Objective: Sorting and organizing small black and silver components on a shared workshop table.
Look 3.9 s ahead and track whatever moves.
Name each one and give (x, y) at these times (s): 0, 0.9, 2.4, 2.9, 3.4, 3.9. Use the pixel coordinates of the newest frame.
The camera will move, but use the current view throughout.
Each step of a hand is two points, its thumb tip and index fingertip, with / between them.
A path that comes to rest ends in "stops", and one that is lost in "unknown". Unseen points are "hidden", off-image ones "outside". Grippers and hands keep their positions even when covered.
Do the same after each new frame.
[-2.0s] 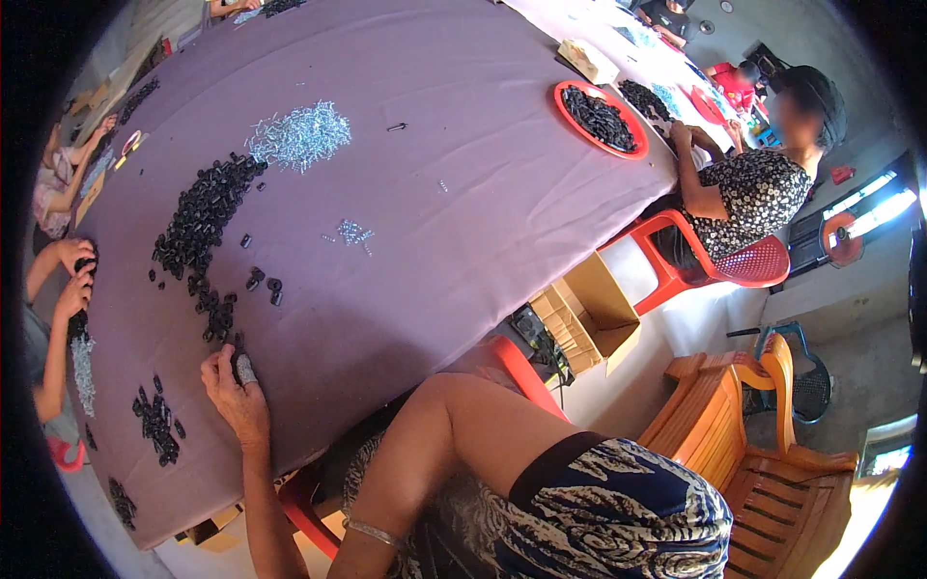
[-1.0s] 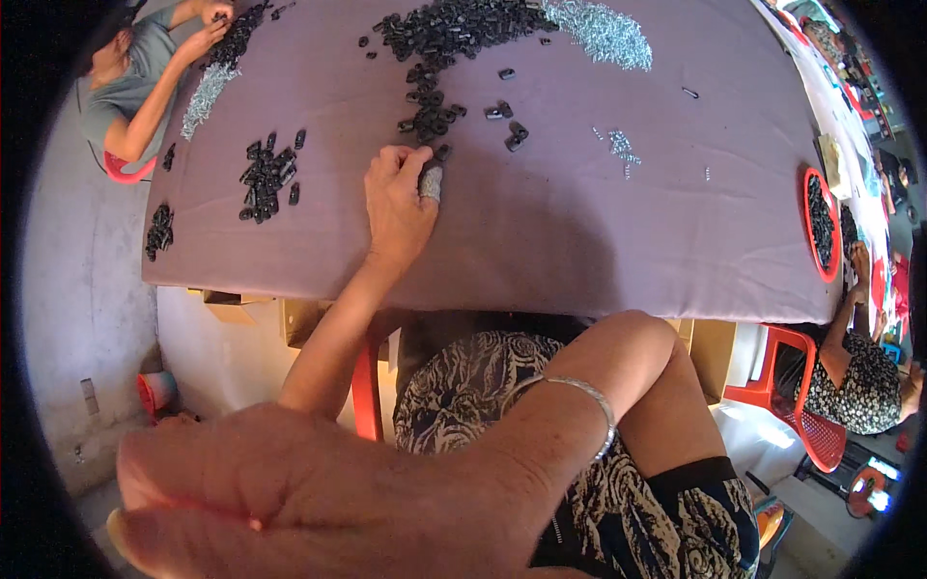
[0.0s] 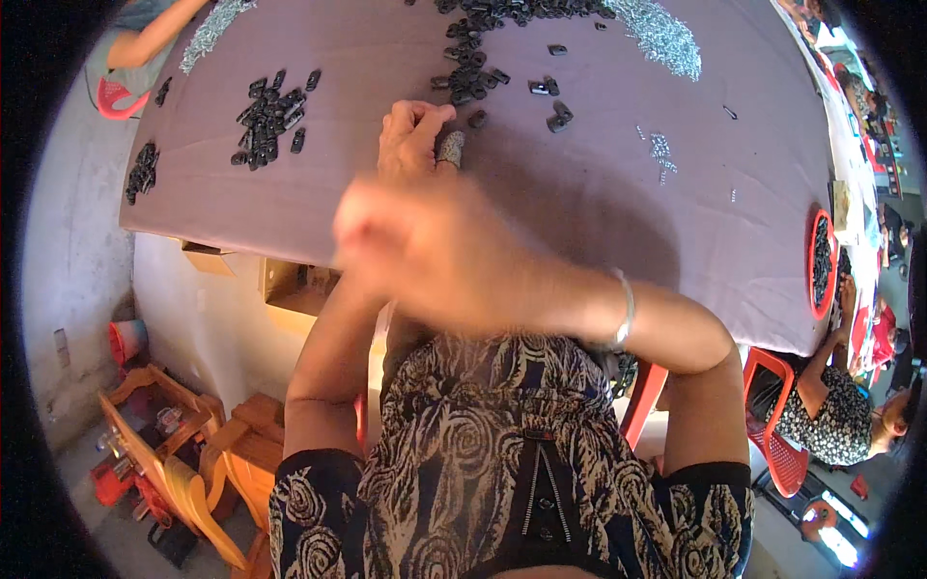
bunch of black plastic clips: (468, 77) (439, 87) (548, 145) stops
black plastic clip: hidden hidden (438, 98) (415, 106) (482, 151) (530, 165)
left hand: (451, 143)/(451, 113) (436, 137)/(438, 111) (416, 114)/(434, 84) (422, 116)/(423, 104) (478, 159)/(474, 147) (521, 179)/(533, 157)
right hand: (355, 262)/(368, 247) (440, 80)/(446, 69) (609, 110)/(607, 112) (696, 161)/(691, 160) (663, 183)/(668, 178) (632, 177)/(633, 174)

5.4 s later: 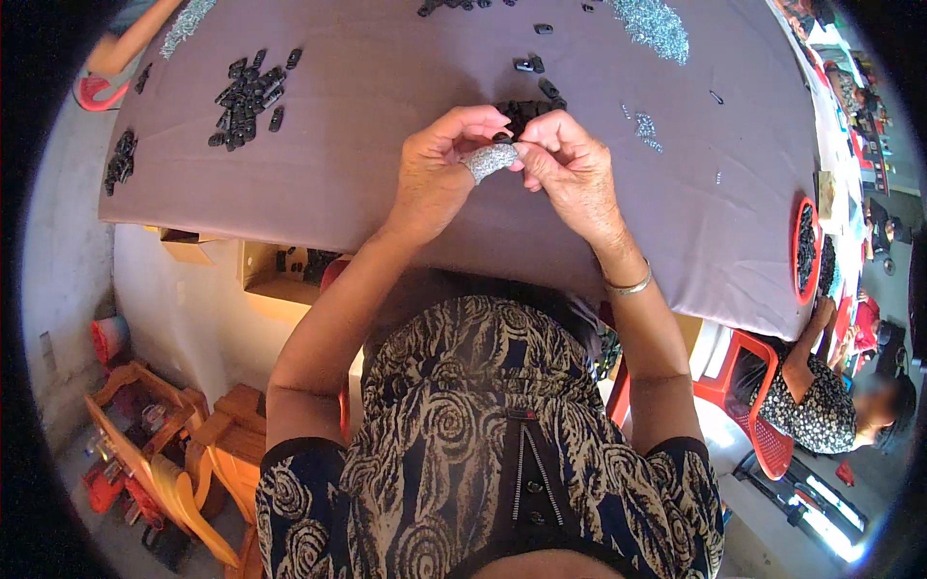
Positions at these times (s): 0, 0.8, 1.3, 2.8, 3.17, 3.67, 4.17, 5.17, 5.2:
black plastic clip: (503, 139) (500, 132) (499, 128) (470, 108) (474, 108) stops
thin metal pin tool: (514, 142) hidden hidden (556, 95) (535, 102) (515, 120) (541, 105) (611, 79) (613, 79)
left hand: (501, 154)/(505, 117) (512, 163)/(506, 110) (507, 170)/(500, 109) (461, 119)/(467, 101) (465, 120)/(471, 100) (466, 123)/(473, 101) stops
right hand: (523, 140)/(524, 139) (510, 135)/(508, 128) (496, 149)/(508, 130) (570, 92)/(571, 92) (547, 113)/(546, 99) (531, 123)/(531, 108) (548, 120)/(552, 104) (613, 88)/(612, 84) (619, 86)/(618, 84)

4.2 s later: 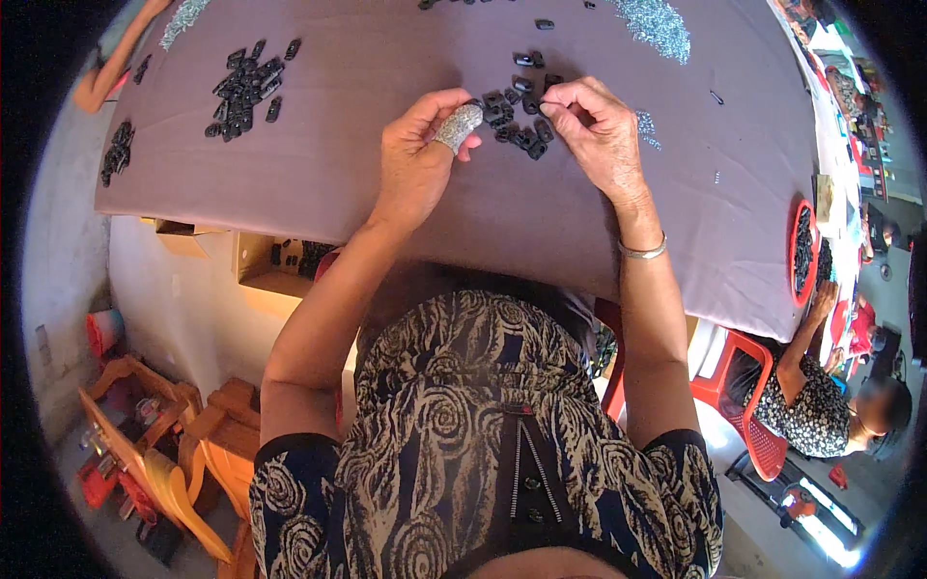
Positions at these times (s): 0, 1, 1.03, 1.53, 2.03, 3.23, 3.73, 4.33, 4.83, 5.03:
black plastic clip: (475, 103) (477, 105) (478, 106) (478, 104) (481, 106) (492, 111) (496, 113) (496, 115) (494, 123) (499, 129)
thin metal pin tool: (540, 101) (612, 77) (613, 77) (528, 96) (508, 100) (523, 92) (504, 105) (503, 108) (502, 116) (507, 121)
left hand: (470, 119)/(473, 96) (469, 121)/(475, 97) (470, 122)/(476, 98) (470, 119)/(476, 96) (473, 122)/(477, 96) (477, 128)/(488, 104) (475, 132)/(493, 105) (480, 132)/(496, 108) (477, 142)/(495, 115) (478, 149)/(498, 119)
right hand: (547, 117)/(551, 101) (613, 86)/(612, 83) (619, 85)/(619, 82) (545, 104)/(538, 92) (522, 107)/(513, 93) (535, 99)/(524, 84) (518, 105)/(507, 99) (513, 111)/(507, 106) (509, 120)/(504, 119) (515, 126)/(511, 130)

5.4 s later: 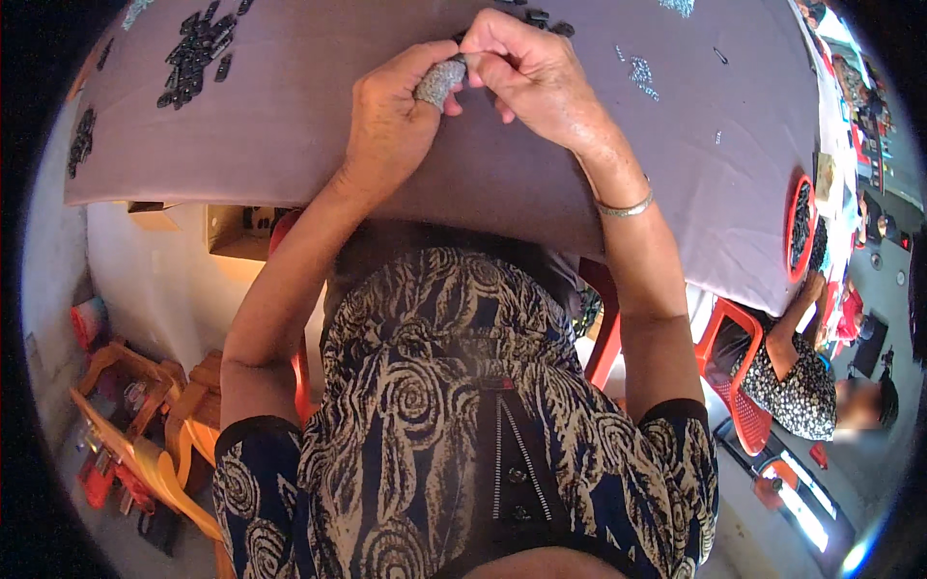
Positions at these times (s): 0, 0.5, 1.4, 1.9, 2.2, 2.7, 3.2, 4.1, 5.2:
black plastic clip: (461, 59) (469, 54) (474, 55) (474, 54) (476, 56) (478, 67) hidden hidden hidden
thin metal pin tool: (469, 54) (480, 50) hidden hidden hidden (490, 60) hidden hidden hidden
left hand: (436, 85)/(458, 51) (448, 77)/(472, 52) (459, 73)/(475, 46) (460, 67)/(477, 51) (457, 74)/(475, 45) (476, 82)/(474, 56) (490, 96)/(498, 69) (519, 122)/(512, 67) (527, 108)/(510, 95)
right hand: (479, 57)/(475, 58) (491, 55)/(477, 52) (490, 55)/(487, 59) (492, 62)/(490, 60) (487, 65)/(487, 57) (490, 67)/(500, 66) (488, 60)/(484, 79) (480, 68)/(473, 98) (464, 105)/(454, 109)

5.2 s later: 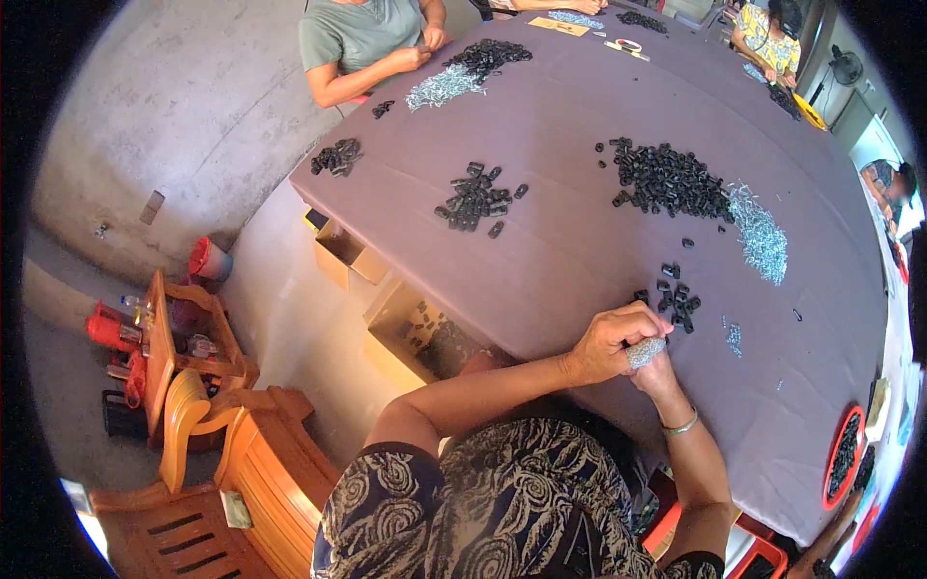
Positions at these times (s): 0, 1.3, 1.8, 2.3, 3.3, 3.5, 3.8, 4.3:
left hand: (659, 350)/(653, 339) (652, 346)/(647, 335) (648, 351)/(647, 331) (638, 336)/(648, 307) (621, 320)/(633, 307) (617, 319)/(632, 305) stops
right hand: (622, 336)/(613, 336) (614, 332)/(613, 337) (607, 335)/(612, 341) (649, 302)/(632, 334) (638, 304)/(639, 316) (634, 310)/(635, 317) (639, 316)/(636, 316) (643, 311)/(643, 306)

